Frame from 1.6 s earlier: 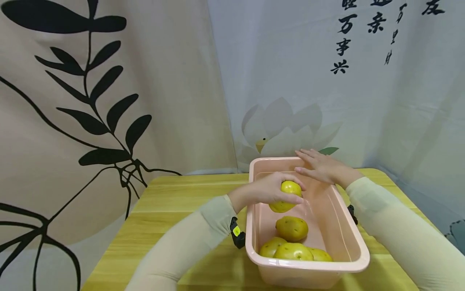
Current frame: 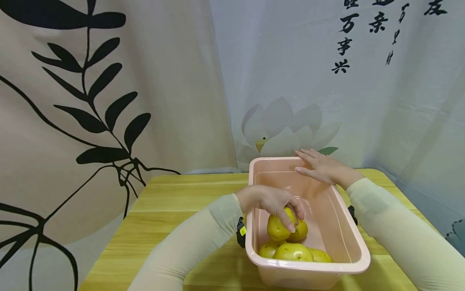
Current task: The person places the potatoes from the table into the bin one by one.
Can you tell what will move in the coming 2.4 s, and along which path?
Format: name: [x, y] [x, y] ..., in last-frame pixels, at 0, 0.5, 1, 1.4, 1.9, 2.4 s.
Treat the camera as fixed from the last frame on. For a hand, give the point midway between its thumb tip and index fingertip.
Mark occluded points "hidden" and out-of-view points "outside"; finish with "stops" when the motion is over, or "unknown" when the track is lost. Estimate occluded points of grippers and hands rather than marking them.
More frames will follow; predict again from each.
yellow potato: [281, 224] [283, 228] [290, 230] stops
left hand: [293, 224] [296, 220] [299, 214] [300, 210] [301, 207] [295, 205]

